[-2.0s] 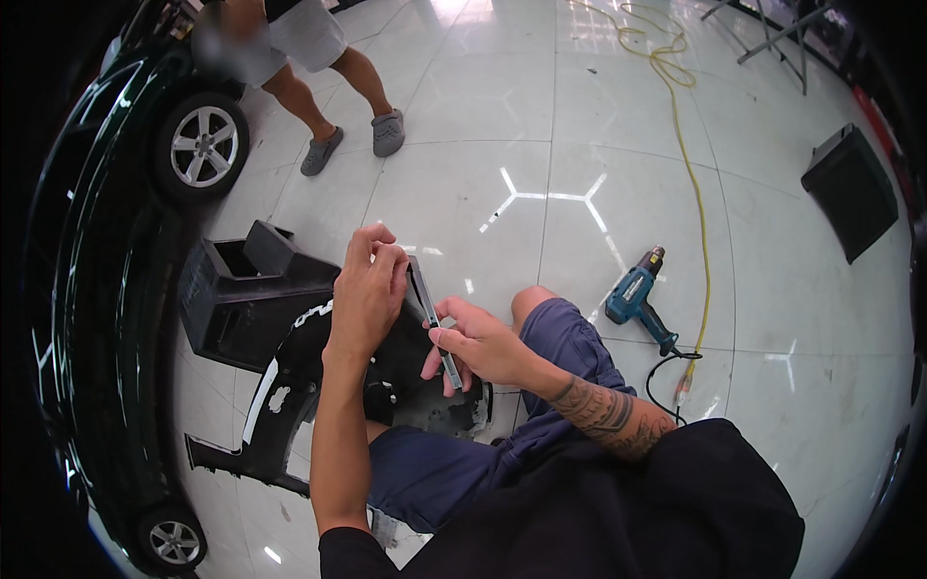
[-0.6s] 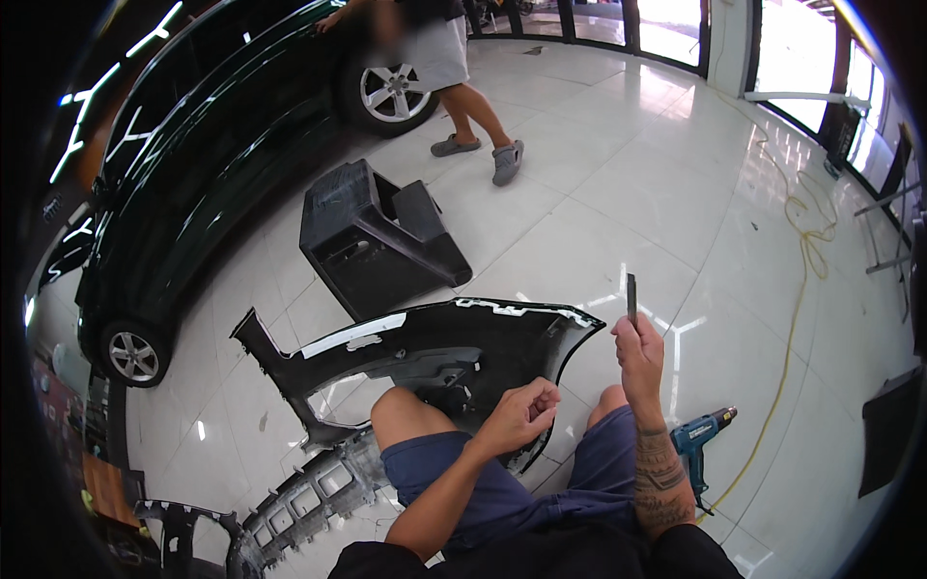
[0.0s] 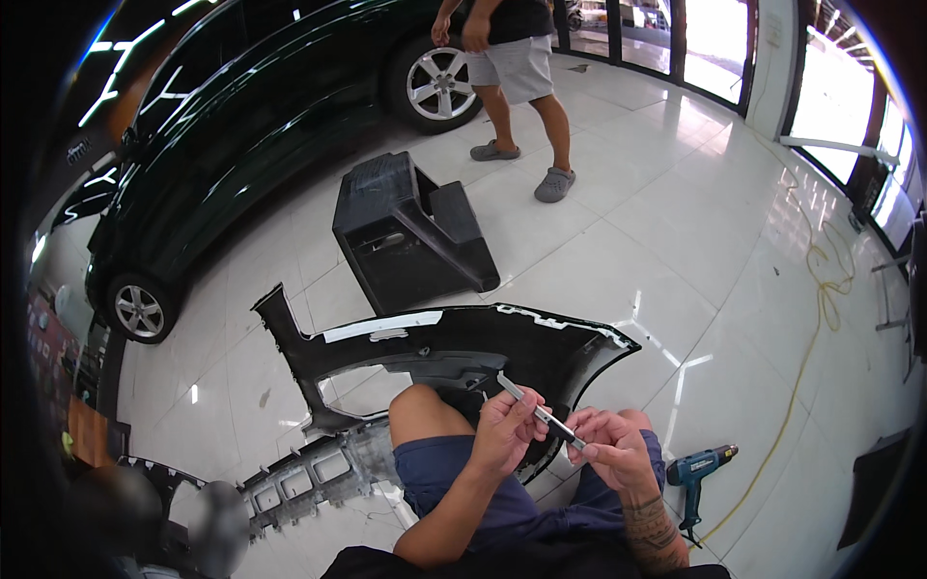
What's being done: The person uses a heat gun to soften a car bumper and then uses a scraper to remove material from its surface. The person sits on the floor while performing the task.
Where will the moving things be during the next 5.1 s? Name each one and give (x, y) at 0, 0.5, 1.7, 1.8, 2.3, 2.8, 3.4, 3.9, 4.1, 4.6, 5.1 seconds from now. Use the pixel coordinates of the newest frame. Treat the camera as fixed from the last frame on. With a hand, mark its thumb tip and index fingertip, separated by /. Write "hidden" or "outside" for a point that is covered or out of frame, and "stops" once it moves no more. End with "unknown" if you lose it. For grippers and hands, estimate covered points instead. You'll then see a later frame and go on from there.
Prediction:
silver utility knife scraper: (542, 413) (595, 433) hidden hidden hidden hidden hidden hidden hidden hidden hidden
teal Makita heat gun: (695, 472) (695, 472) (695, 472) (695, 472) (695, 472) (715, 449) (839, 350) (789, 316) (774, 314) (742, 320) (759, 332)
left hand: (526, 396)/(537, 398) (575, 491)/(574, 505) (567, 438)/(574, 445) (569, 439)/(574, 443) (576, 460)/(561, 454) (569, 434)/(567, 436) (573, 268)/(575, 262) (548, 283)/(554, 278) (544, 280)/(551, 276) (563, 282)/(567, 283) (613, 301)/(612, 301)
right hand: (581, 449)/(579, 430) (658, 466)/(632, 448) (654, 540)/(671, 539) (661, 537)/(673, 539) (683, 510)/(711, 514) (705, 473)/(712, 465) (871, 390)/(829, 378) (857, 344)/(791, 354) (842, 328)/(775, 343) (809, 330)/(748, 352) (810, 342)/(753, 367)

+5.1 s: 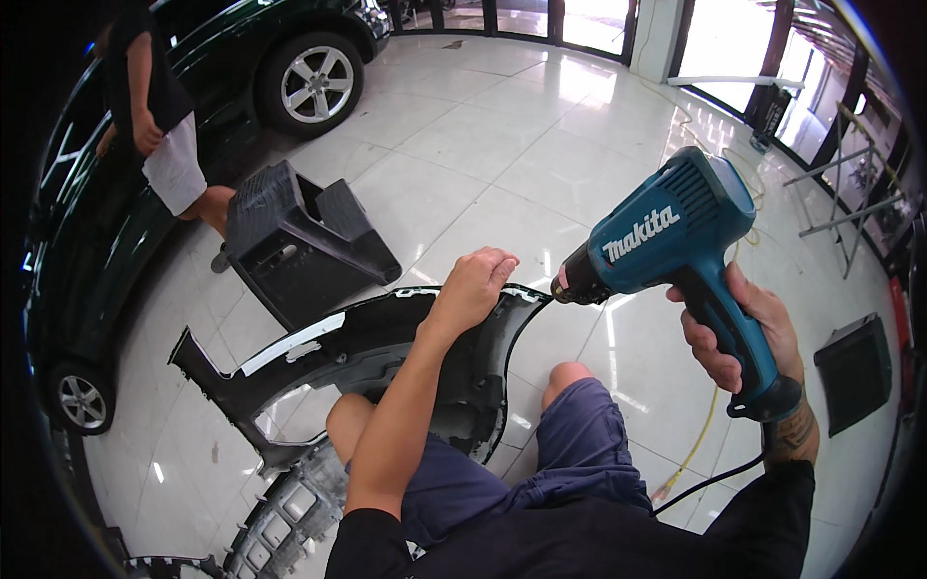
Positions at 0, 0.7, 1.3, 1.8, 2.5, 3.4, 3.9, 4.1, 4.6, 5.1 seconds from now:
teal Makita heat gun: (675, 246) (757, 254) (756, 255) (775, 263) (702, 271) (689, 267) (682, 256) (692, 256) (740, 284) (704, 368)
black car bumper: (355, 352) (339, 364) (340, 355) (331, 360) (357, 351) (354, 350) (362, 361) (361, 359) (367, 354) (370, 351)
left hand: (513, 261)/(513, 261) (564, 302)/(547, 300) (561, 312)/(557, 301) (550, 312)/(548, 308) (502, 322)/(495, 273) (460, 280)/(471, 260) (470, 281)/(481, 262) (470, 274)/(480, 260) (529, 291)/(511, 298) (554, 298)/(529, 302)
right hand: (735, 254)/(678, 292) (793, 276)/(758, 278) (792, 282)/(756, 278) (799, 293)/(768, 284) (753, 290)/(697, 308) (743, 284)/(689, 307) (743, 271)/(679, 299) (751, 274)/(689, 303) (769, 328)/(722, 315) (703, 394)/(703, 389)

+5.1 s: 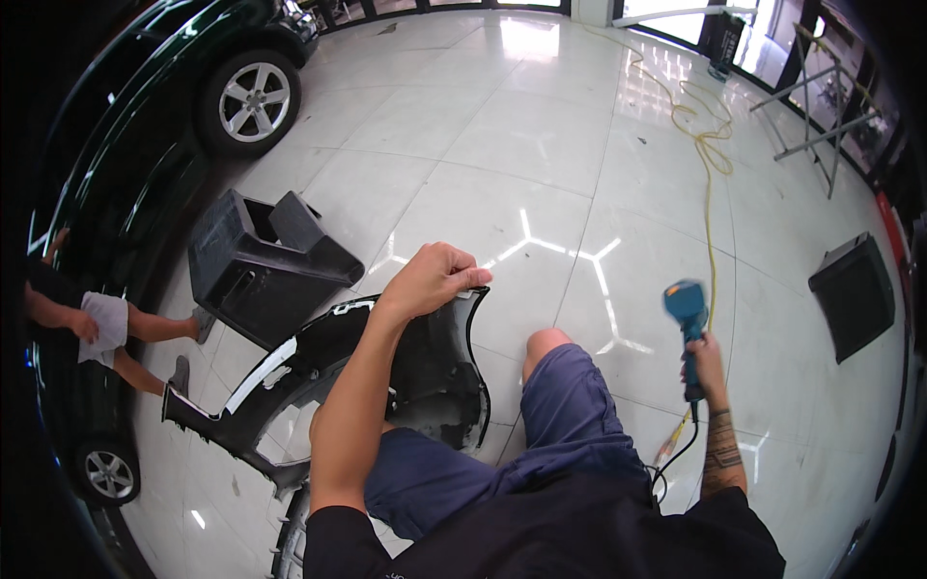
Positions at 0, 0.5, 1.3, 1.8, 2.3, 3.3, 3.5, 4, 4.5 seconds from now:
silver utility knife scraper: hidden hidden hidden hidden hidden hidden hidden (666, 434) (482, 360)
teal Makita heat gun: (688, 316) (652, 374) (640, 376) stops
black car bumper: (319, 368) (332, 357) (344, 350) (345, 367) (342, 362) (343, 377) (358, 371) (301, 382) (305, 374)
left hand: (492, 277)/(471, 285) (454, 311)/(449, 282) (474, 317)/(472, 305) (386, 290)/(389, 288) (389, 303)/(393, 295) (374, 312)/(375, 300) (373, 323)/(367, 307) (373, 344)/(353, 318) (399, 352)/(368, 326)
right hand: (690, 344)/(690, 339) (645, 393)/(658, 380) (545, 532)/(540, 523) (476, 298)/(487, 304) (418, 291)/(433, 288) (497, 503)/(492, 496) outside (721, 380)/(691, 397) (502, 364)/(486, 368)

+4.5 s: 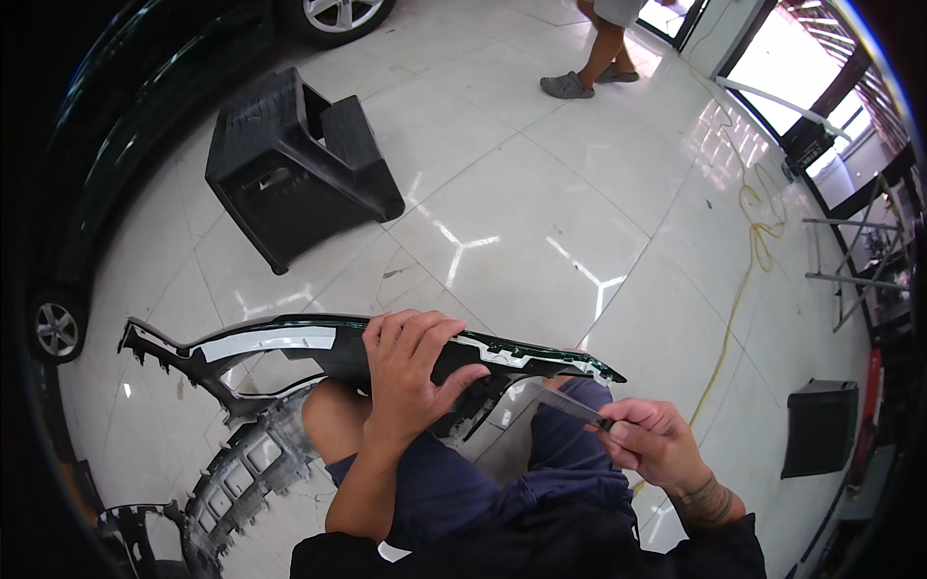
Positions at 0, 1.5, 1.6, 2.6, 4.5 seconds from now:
silver utility knife scraper: (591, 415) (404, 348) (403, 348) (633, 320) (543, 391)
black car bumper: (348, 359) (330, 380) (330, 380) (341, 375) hidden
left hand: (486, 368)/(458, 326) (407, 345)/(434, 295) (409, 346)/(434, 294) (470, 363)/(474, 328) unknown
right hand: (615, 428)/(591, 424) (431, 366)/(424, 356) (436, 369)/(427, 358) (649, 346)/(632, 349) (562, 412)/(564, 411)

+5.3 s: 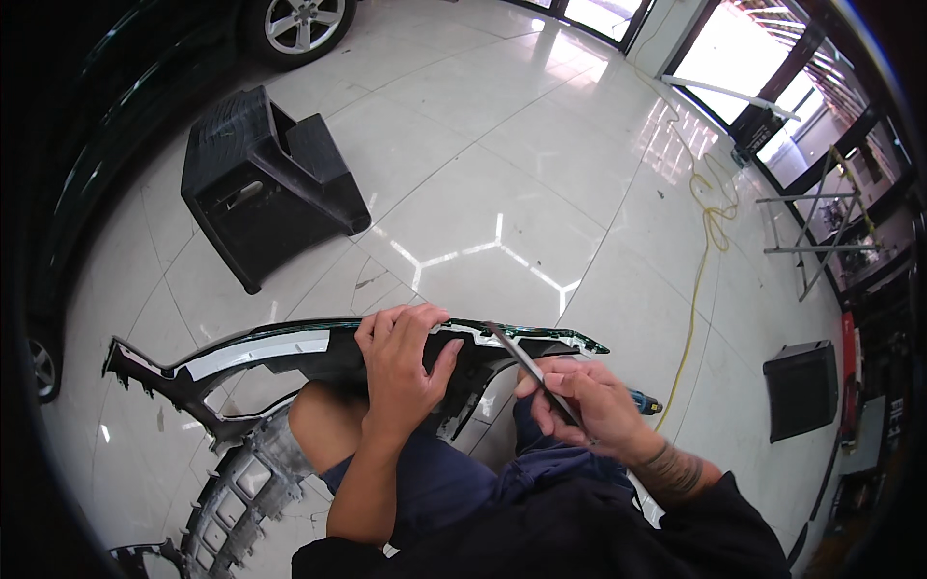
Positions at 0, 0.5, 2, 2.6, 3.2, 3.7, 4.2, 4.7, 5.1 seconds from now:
silver utility knife scraper: (539, 379) (473, 389) (546, 358) (552, 336) (486, 379) (492, 363) (430, 435) (421, 415) (430, 420)
right hand: (549, 373)/(536, 397) (476, 389)/(459, 408) (560, 383)/(563, 372) (554, 353)/(551, 379) (492, 372)/(472, 396) (462, 354)/(485, 409) (464, 337)/(484, 403) (469, 321)/(486, 379) (481, 326)/(492, 390)

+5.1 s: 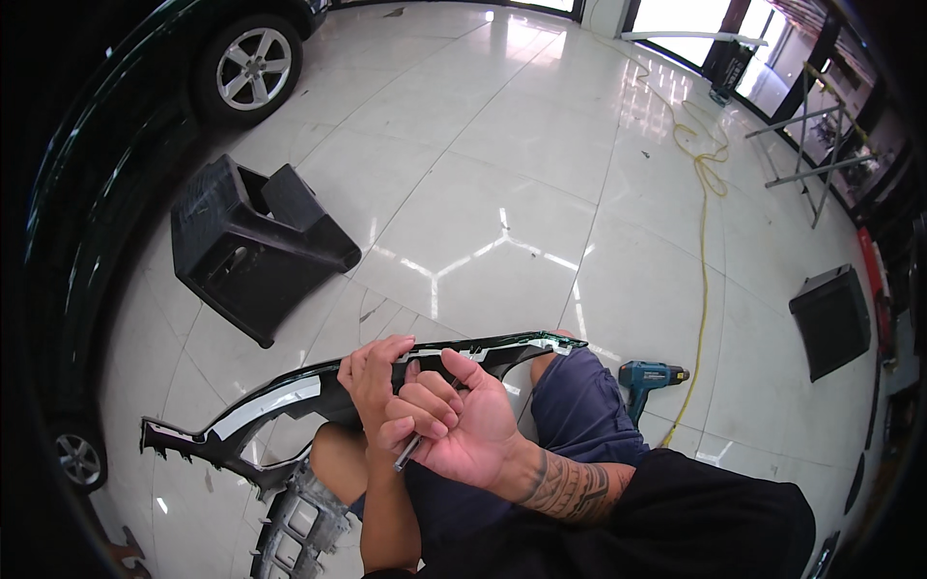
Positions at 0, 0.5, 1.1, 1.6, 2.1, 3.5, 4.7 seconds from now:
silver utility knife scraper: (411, 446) (413, 407) (379, 446) (379, 453) (486, 394) (646, 395) (636, 387)
black car bumper: (335, 402) (334, 402) (334, 403) (330, 406) (330, 408) (380, 387) (397, 396)
left hand: (421, 380)/(406, 343) (416, 359)/(408, 343) (417, 373)/(407, 340) (417, 368)/(407, 344) (434, 348)/(433, 341) (459, 320)/(447, 315) (488, 320)/(482, 315)
right hand: (445, 349)/(465, 410) (401, 370)/(425, 426) (411, 354)/(430, 412) (414, 356)/(434, 416) (484, 429)/(498, 448) (650, 414)/(630, 416) (643, 404)/(636, 408)

